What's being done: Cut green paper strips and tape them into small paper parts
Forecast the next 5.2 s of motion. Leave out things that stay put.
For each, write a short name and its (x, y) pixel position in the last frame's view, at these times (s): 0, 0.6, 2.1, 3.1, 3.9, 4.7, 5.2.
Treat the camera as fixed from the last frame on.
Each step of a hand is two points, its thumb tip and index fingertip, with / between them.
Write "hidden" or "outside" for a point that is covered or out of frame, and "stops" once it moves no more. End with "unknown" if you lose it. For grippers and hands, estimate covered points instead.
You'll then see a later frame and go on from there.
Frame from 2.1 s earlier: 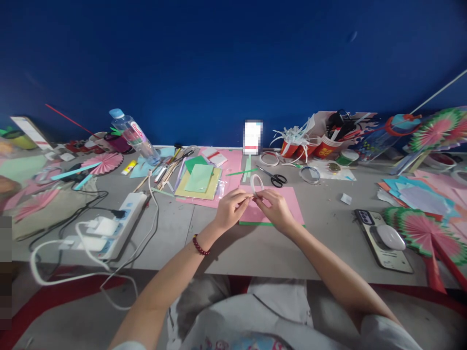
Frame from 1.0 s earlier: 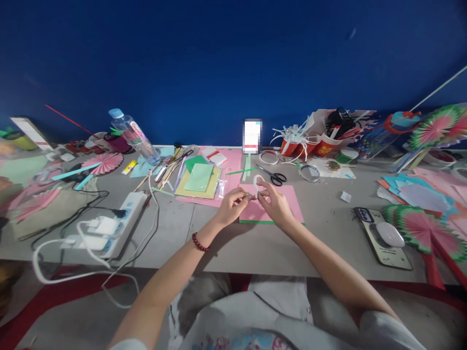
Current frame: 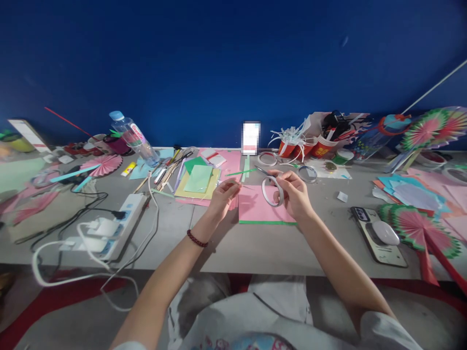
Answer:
white double-sided tape roll: (272, 192) (258, 216) (262, 215) (264, 215) (262, 218) (259, 215) (258, 215)
left hand: (239, 186)/(236, 181) (243, 190)/(245, 194) (250, 197)/(251, 204) (251, 199)/(251, 207) (243, 190)/(244, 201) (243, 188)/(244, 198) (247, 192)/(246, 200)
right hand: (278, 178)/(281, 182) (247, 195)/(250, 199) (249, 194)/(253, 200) (250, 195)/(253, 201) (246, 200)/(249, 199) (248, 198)/(250, 205) (248, 198)/(249, 204)

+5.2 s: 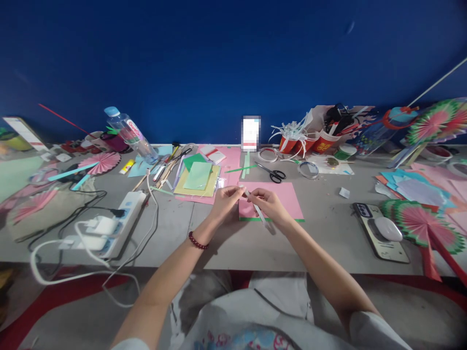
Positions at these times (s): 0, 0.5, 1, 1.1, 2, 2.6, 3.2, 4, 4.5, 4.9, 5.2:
white double-sided tape roll: (258, 212) (242, 208) (249, 214) (251, 215) (253, 214) (253, 214) (252, 215) (254, 214) (253, 213) stops
left hand: (247, 188)/(246, 197) (243, 185)/(242, 195) (245, 187)/(243, 195) (244, 186)/(243, 194) (240, 182)/(241, 192) (245, 187)/(243, 191) (243, 184)/(240, 189) (249, 191)/(247, 198) (247, 188)/(247, 195) stops

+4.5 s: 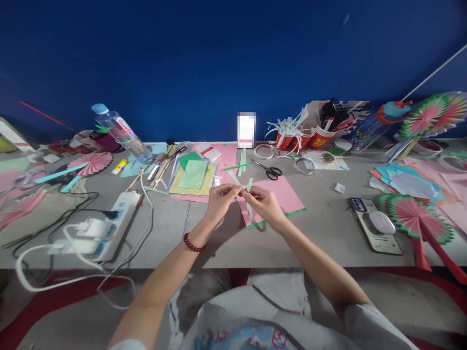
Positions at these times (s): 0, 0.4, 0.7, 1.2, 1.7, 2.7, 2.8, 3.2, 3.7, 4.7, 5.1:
white double-sided tape roll: (249, 211) (244, 210) (247, 208) (248, 207) (249, 203) (257, 176) (256, 175) (251, 174) (252, 173) (251, 177) (253, 177)
light green paper strip: (249, 194) (247, 194) (248, 193) (249, 196) (248, 192) (250, 194) (250, 195) (253, 205) (253, 202) (235, 198) (239, 197)
left hand: (242, 186)/(242, 193) (240, 183)/(241, 191) (240, 184)/(240, 190) (239, 184)/(242, 192) (244, 188)/(242, 189) (246, 200)/(252, 196) (247, 200)/(253, 197) (248, 206)/(257, 205) (248, 207)/(257, 207) (244, 193)/(248, 188) (243, 195)/(251, 190)
right hand: (244, 192)/(246, 202) (239, 199)/(239, 197) (240, 199)/(241, 193) (245, 196)/(243, 192) (242, 198)/(242, 192) (255, 187)/(258, 186) (255, 188)/(258, 187) (254, 191)/(255, 188) (253, 188)/(257, 189) (249, 192)/(252, 191) (251, 191)/(254, 192)

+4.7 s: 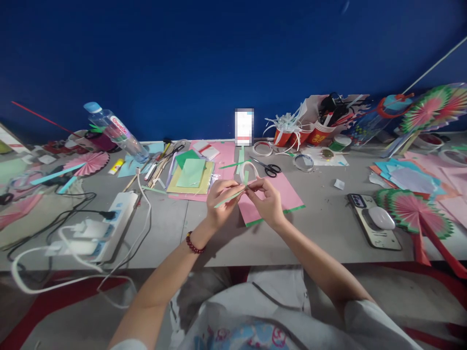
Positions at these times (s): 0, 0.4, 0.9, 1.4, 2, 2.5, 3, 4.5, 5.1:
white double-sided tape roll: (249, 175) (251, 175) (248, 178) (246, 187) (246, 183) (245, 183) (245, 183) (244, 193) (244, 194)
light green paper strip: (233, 196) (237, 196) (235, 190) (230, 183) (227, 179) (228, 179) (231, 182) (227, 173) (229, 171)

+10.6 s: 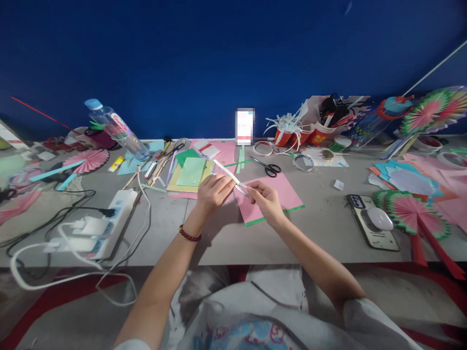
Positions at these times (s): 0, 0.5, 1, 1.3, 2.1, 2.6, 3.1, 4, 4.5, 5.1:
white double-sided tape roll: (244, 193) (244, 192) (244, 193) (244, 193) (245, 203) (256, 206) (242, 198) (253, 179) (248, 180) (249, 175)
light green paper strip: (227, 172) (227, 172) (227, 172) (227, 173) (230, 174) (230, 176) (228, 172) (227, 182) (234, 199) (237, 206)
left hand: (232, 185)/(238, 183) (231, 185)/(236, 182) (231, 183)/(236, 183) (230, 184)/(235, 183) (232, 182)/(234, 183) (235, 182)/(234, 184) (229, 177)/(235, 183) (242, 186)/(240, 186) (243, 192)/(247, 190) (245, 196)/(248, 194)
right hand: (248, 187)/(245, 190) (249, 187)/(247, 190) (248, 187)/(246, 190) (248, 187)/(247, 190) (250, 184)/(246, 192) (245, 191)/(248, 200) (247, 188)/(248, 193) (249, 190)/(248, 188) stops

